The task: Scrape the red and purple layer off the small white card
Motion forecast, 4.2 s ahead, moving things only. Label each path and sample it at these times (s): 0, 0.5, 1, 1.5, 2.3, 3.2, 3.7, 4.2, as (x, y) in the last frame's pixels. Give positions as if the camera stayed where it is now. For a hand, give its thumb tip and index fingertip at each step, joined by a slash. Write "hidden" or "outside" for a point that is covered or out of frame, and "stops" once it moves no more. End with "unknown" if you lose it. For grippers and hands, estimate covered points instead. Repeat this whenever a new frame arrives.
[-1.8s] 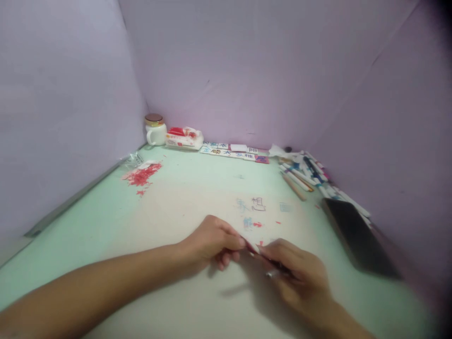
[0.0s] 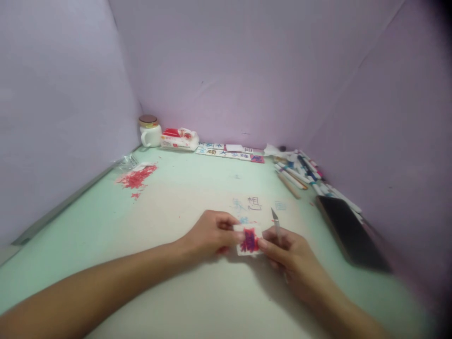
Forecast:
small white card with red and purple marking: (249, 240) (230, 231) (236, 239) (235, 242) (234, 241) (235, 248) stops
silver craft knife: (280, 237) (276, 232) (268, 242) (270, 246) (274, 242) (272, 248) stops
left hand: (246, 236)/(241, 234) (236, 236)/(229, 216) (234, 251)/(242, 230) (237, 253)/(237, 236) (237, 250)/(236, 237) (240, 261)/(234, 244) stops
right hand: (253, 239)/(262, 245) (268, 225)/(261, 235) (265, 239)/(254, 234) (259, 241)/(255, 244) (264, 239)/(262, 242) (259, 243)/(257, 247) (258, 243)/(258, 248) (260, 246)/(262, 254)

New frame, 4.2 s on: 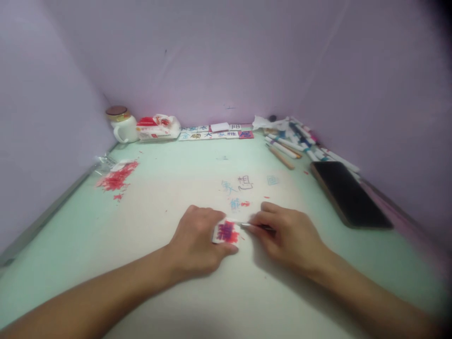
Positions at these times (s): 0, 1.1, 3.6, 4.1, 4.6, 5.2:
silver craft knife: (263, 228) (261, 232) (261, 217) stops
left hand: (233, 246)/(225, 229) (234, 246)/(225, 232) (238, 255)/(223, 235) (240, 256)/(223, 233) (237, 254)/(222, 229) (229, 243)/(227, 220)

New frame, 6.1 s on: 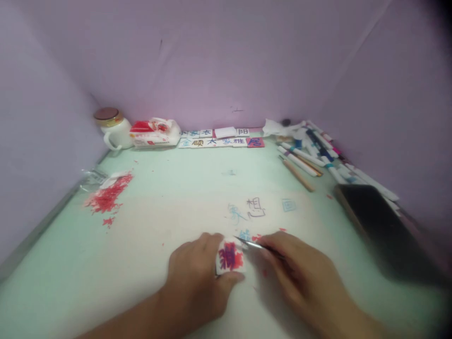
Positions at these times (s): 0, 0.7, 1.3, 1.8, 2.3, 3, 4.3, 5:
right hand: (270, 252)/(259, 250) (262, 249)/(250, 244) (258, 248)/(250, 251) (259, 247)/(253, 255) (261, 249)/(256, 257) (267, 252)/(260, 259) (259, 246)/(256, 255) (265, 244)/(256, 244)

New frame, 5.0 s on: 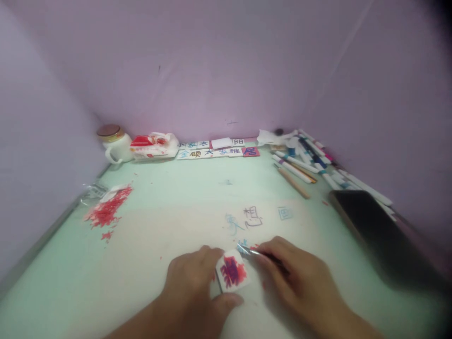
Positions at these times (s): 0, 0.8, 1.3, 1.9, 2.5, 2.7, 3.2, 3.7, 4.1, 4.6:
silver craft knife: (272, 260) (277, 262) (281, 274) (274, 279) (270, 278) (270, 276) (280, 265) (277, 263) (274, 265) (274, 266)
left hand: (225, 288)/(222, 256) (232, 286)/(231, 247) (230, 281)/(237, 255) (231, 283)/(236, 256) (231, 282)/(237, 257) (230, 281)/(236, 256) (236, 286)/(232, 256) (236, 290)/(230, 248) (235, 286)/(233, 259) (238, 288)/(235, 262)
right hand: (262, 255)/(254, 255) (265, 260)/(261, 256) (264, 272)/(264, 271) (261, 273)/(261, 272) (258, 270)/(266, 277) (260, 271)/(267, 279) (261, 265)/(269, 276) (266, 258)/(266, 266) (262, 261)/(260, 265) (261, 262)/(262, 270)

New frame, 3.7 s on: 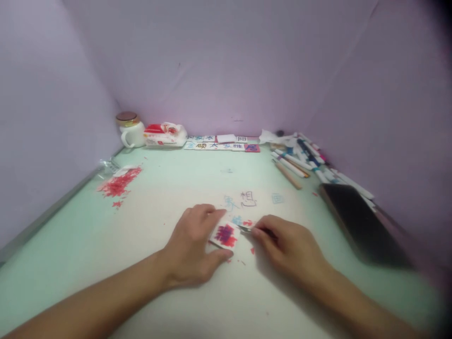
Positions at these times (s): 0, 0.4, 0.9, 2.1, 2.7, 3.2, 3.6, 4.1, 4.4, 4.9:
silver craft knife: (266, 234) (263, 235) (263, 236) (265, 236) (267, 238) (274, 226) (266, 234) (266, 240) stops
left hand: (228, 249)/(227, 217) (227, 249)/(228, 228) (230, 251)/(229, 230) (232, 251)/(229, 230) (231, 251)/(229, 231) (218, 244)/(237, 225) (230, 253)/(235, 229) stops
right hand: (256, 229)/(256, 237) (253, 231)/(251, 236) (252, 232)/(252, 240) (252, 235)/(255, 244) (254, 236)/(253, 244) (261, 222)/(257, 226) (260, 233)/(254, 236) (260, 237)/(252, 239) (260, 238)/(252, 241) (261, 238)/(254, 242)

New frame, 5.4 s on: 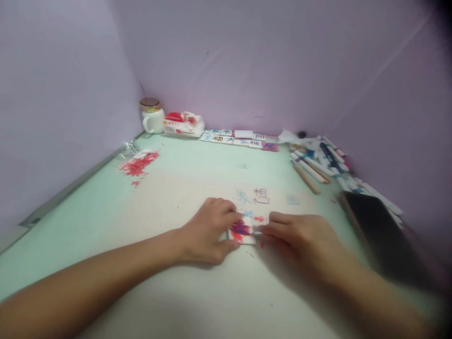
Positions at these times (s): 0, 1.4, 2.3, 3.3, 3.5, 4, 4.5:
silver craft knife: (273, 234) (283, 232) (275, 240) stops
left hand: (238, 242)/(246, 224) (249, 253)/(239, 219) (241, 244)/(243, 223) stops

